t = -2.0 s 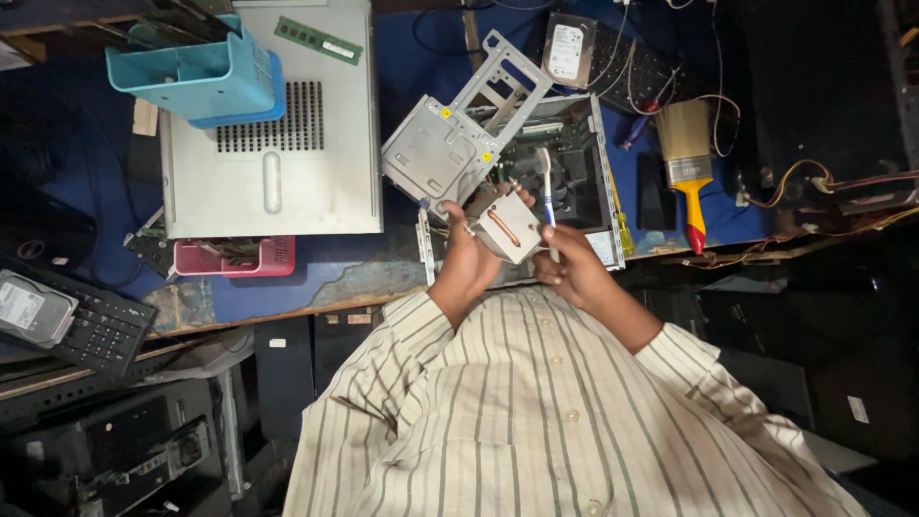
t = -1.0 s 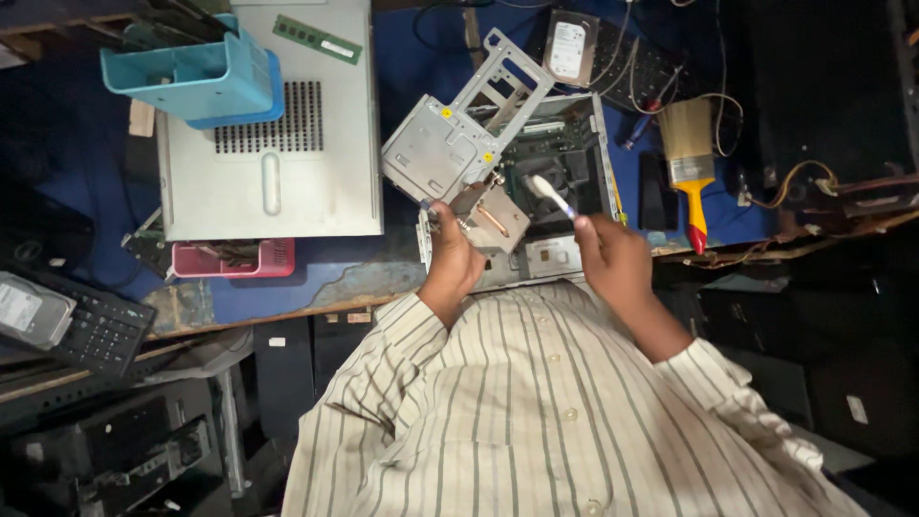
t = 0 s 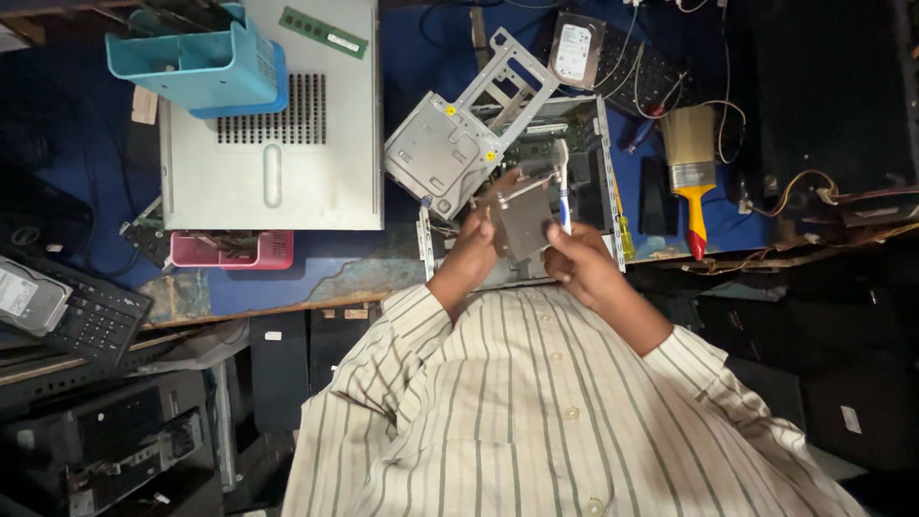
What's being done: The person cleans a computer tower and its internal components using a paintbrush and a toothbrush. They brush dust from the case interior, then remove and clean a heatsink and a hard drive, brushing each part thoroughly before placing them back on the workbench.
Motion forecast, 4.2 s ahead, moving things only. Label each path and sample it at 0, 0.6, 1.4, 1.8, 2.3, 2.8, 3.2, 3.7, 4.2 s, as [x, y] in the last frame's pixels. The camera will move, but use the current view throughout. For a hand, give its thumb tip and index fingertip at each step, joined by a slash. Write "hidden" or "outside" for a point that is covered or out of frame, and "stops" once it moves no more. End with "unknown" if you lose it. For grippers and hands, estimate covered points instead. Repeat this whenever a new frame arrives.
metal heatsink with copper pipe: [523, 215] [492, 206] [489, 212] [483, 210] [482, 205] [445, 183] [443, 176] [452, 176] [477, 175]
white and blue toothbrush: [564, 194] [524, 230] [529, 215] [522, 226] [513, 208] [495, 194] [495, 192] [488, 212] [553, 207]
left hand: [483, 226]/[516, 175] [459, 194]/[472, 170] [462, 194]/[470, 167] [455, 187]/[466, 171] [453, 184]/[460, 162] [435, 183]/[418, 141] [436, 181]/[412, 133] [435, 186]/[424, 131] [461, 175]/[451, 131]
right hand: [555, 228]/[551, 243] [542, 244]/[548, 251] [534, 229]/[540, 246] [527, 238]/[532, 250] [523, 229]/[534, 244] [512, 213]/[526, 223] [513, 216]/[524, 222] [502, 233]/[513, 242] [562, 220]/[567, 224]

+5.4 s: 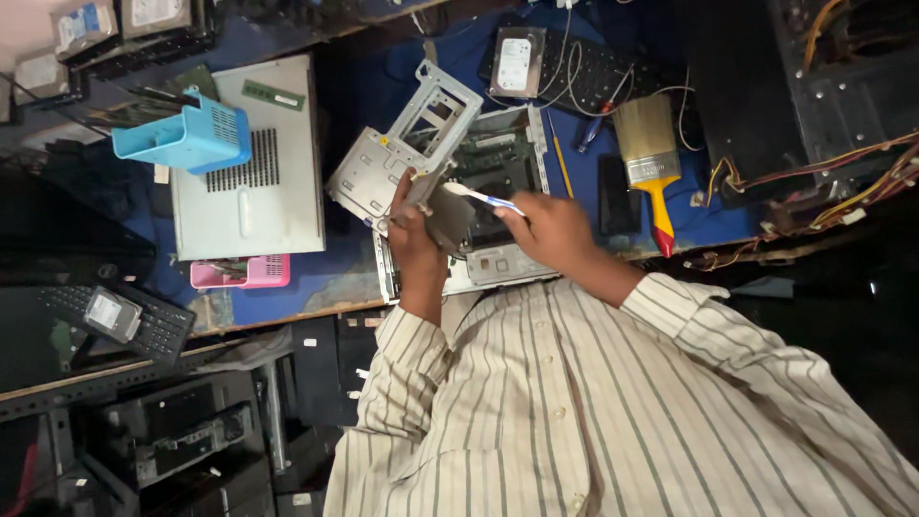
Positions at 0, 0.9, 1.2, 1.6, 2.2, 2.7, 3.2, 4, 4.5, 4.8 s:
metal heatsink with copper pipe: [447, 213] [453, 210] [445, 214] [446, 225] [442, 217] [429, 219] [389, 220] [364, 219] [364, 232] [380, 236]
white and blue toothbrush: [487, 198] [482, 225] [490, 226] [505, 247] [477, 230] [471, 216] [422, 212] [399, 263] [396, 267] [487, 215]
left hand: [405, 216]/[409, 173] [417, 209]/[418, 175] [422, 208]/[413, 183] [421, 214]/[414, 190] [414, 209]/[409, 186] [385, 209]/[404, 185] [337, 200]/[396, 177] [321, 203]/[376, 189] [320, 224]/[371, 204] [330, 231]/[377, 209]
right hand: [503, 216]/[517, 220] [498, 242]/[511, 245] [503, 240]/[523, 246] [515, 256]/[531, 256] [495, 245]/[509, 248] [481, 229]/[495, 230] [435, 227]/[458, 232] [411, 277]/[421, 268] [417, 281]/[428, 274] [486, 225]/[496, 232]

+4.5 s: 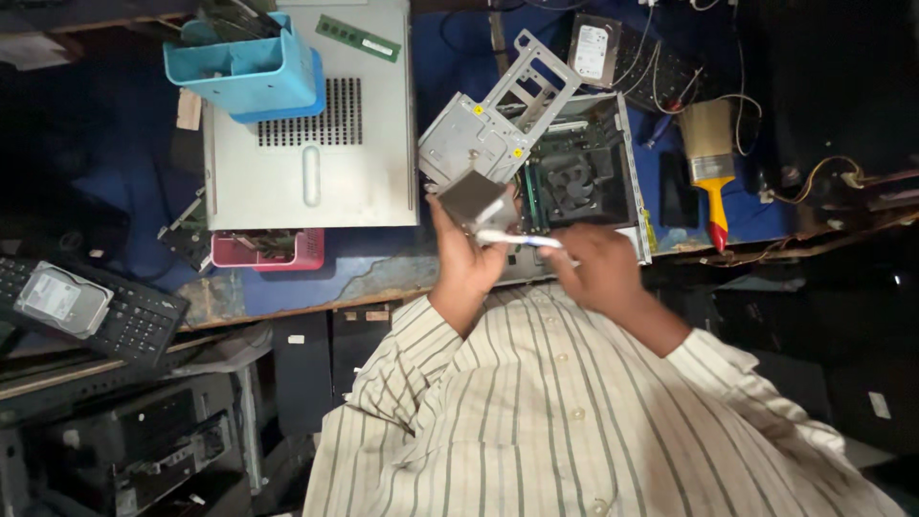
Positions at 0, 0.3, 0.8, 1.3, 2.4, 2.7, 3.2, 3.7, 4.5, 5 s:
metal heatsink with copper pipe: [477, 203] [490, 208] [557, 211] [601, 196] [607, 201] [605, 205] [602, 214] [616, 217] [607, 222] [613, 202]
white and blue toothbrush: [523, 240] [602, 190] [604, 196] [642, 178] [654, 209] [654, 205] [650, 218] [693, 157] [672, 204] [713, 185]
left hand: [429, 192]/[486, 174] [438, 200]/[486, 179] [524, 196]/[538, 181] [570, 190]/[604, 154] [576, 186]/[606, 157] [573, 189]/[606, 169] [571, 198]/[602, 189] [588, 202]/[620, 181] [580, 195]/[608, 193] [578, 180]/[611, 173]
right hand: [550, 254]/[559, 248] [603, 200]/[608, 208] [584, 221]/[584, 205] [641, 202]/[626, 229] [666, 214]/[697, 222] [668, 213]/[696, 213] [672, 221]/[704, 217] [703, 172]/[727, 186] [678, 218]/[716, 222] [729, 191]/[741, 196]

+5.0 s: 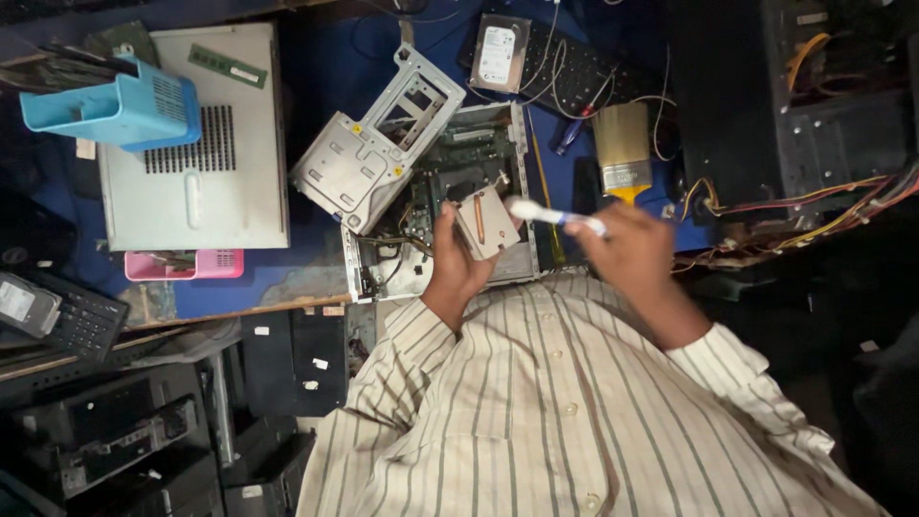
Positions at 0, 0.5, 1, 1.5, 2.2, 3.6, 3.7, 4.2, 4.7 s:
metal heatsink with copper pipe: [484, 223] [494, 222] [491, 220] [452, 212] [416, 201] [334, 186] [335, 188] [307, 196] [292, 211]
white and blue toothbrush: [557, 217] [553, 226] [558, 226] [522, 232] [470, 231] [393, 231] [365, 223] [419, 256] [299, 250]
left hand: [441, 202]/[488, 191] [453, 212]/[497, 187] [469, 204]/[480, 200] [397, 211]/[435, 186] [364, 200]/[386, 175] [276, 186]/[301, 159] [277, 185]/[303, 158] [246, 195]/[274, 162] [223, 206]/[252, 168]
right hand: [568, 225]/[586, 228] [570, 233]/[589, 232] [564, 229]/[587, 230] [532, 237]/[552, 237] [477, 237]/[495, 242] [397, 236]/[414, 245] [376, 233]/[401, 243] [426, 263]/[440, 273] [315, 263]/[345, 259]

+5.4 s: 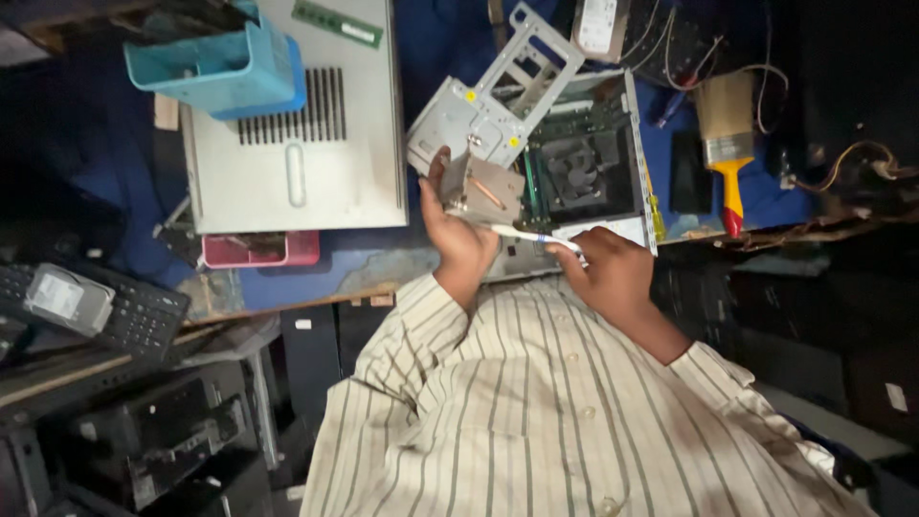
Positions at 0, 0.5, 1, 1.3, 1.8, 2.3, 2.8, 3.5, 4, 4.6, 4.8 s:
metal heatsink with copper pipe: [481, 192] [481, 186] [466, 181] [490, 183] [482, 182] [465, 193] [450, 193] [444, 187] [467, 187] [460, 186] [476, 195]
white and blue toothbrush: [537, 238] [516, 224] [544, 227] [523, 210] [513, 213] [497, 224] [533, 234] [555, 224] [523, 206] [521, 215] [536, 231]
left hand: [421, 184]/[445, 151] [421, 178]/[451, 146] [404, 178]/[428, 148] [427, 172]/[456, 143] [421, 178]/[448, 148] [404, 186]/[432, 157] [390, 190]/[414, 165] [390, 188]/[416, 160] [411, 185]/[432, 160] [407, 188]/[433, 158] [419, 190]/[438, 169]
right hand: [546, 246]/[569, 250] [530, 237]/[561, 239] [555, 234]/[574, 237] [545, 225]/[569, 230] [531, 230]/[557, 235] [518, 239]/[544, 241] [547, 239]/[563, 245] [562, 233]/[580, 250] [532, 219]/[546, 223] [532, 229]/[547, 230] [543, 241]/[556, 242]

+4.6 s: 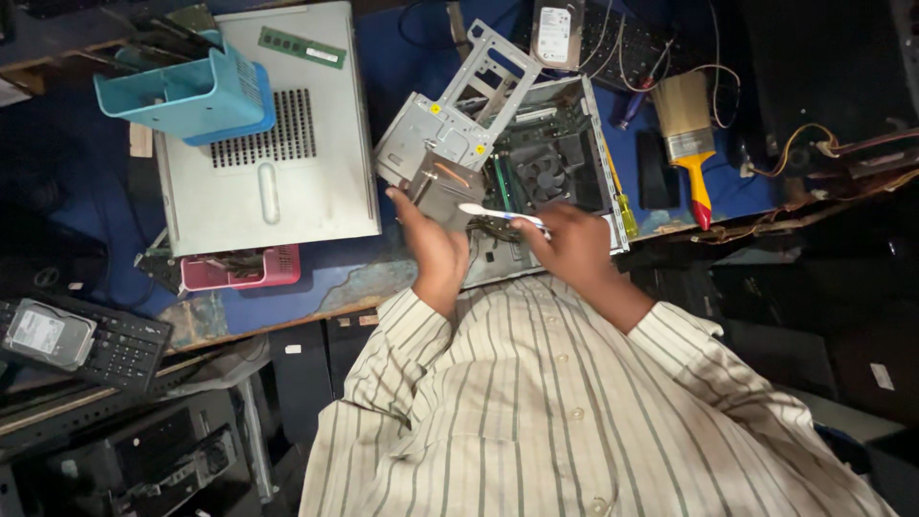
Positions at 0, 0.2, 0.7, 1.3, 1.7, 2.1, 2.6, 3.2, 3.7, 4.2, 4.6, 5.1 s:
metal heatsink with copper pipe: [445, 192] [462, 200] [431, 193] [456, 186] [454, 183] [485, 173] [557, 169] [557, 176] [618, 160] [594, 157] [584, 154] [555, 150]
white and blue toothbrush: [504, 215] [521, 230] [515, 218] [510, 202] [549, 217] [585, 199] [620, 157] [622, 170] [628, 113] [659, 130] [652, 159] [656, 155]
left hand: [394, 195]/[418, 167] [406, 197]/[424, 178] [374, 196]/[400, 170] [403, 189]/[416, 169] [404, 189]/[412, 163] [437, 175]/[448, 153] [514, 169]/[511, 159] [513, 180]/[522, 164] [609, 167]/[571, 146] [572, 161]/[541, 159] [565, 158]/[536, 158] [551, 158]/[514, 158]
right hand: [515, 227]/[530, 229] [528, 240]/[540, 241] [529, 229]/[538, 234] [529, 215]/[539, 218] [557, 223]/[560, 231] [588, 200]/[602, 216] [635, 163]/[645, 170] [638, 170]/[651, 188] [646, 138]/[624, 152] [683, 136]/[676, 162] [672, 159]/[683, 174] [679, 156]/[687, 172]

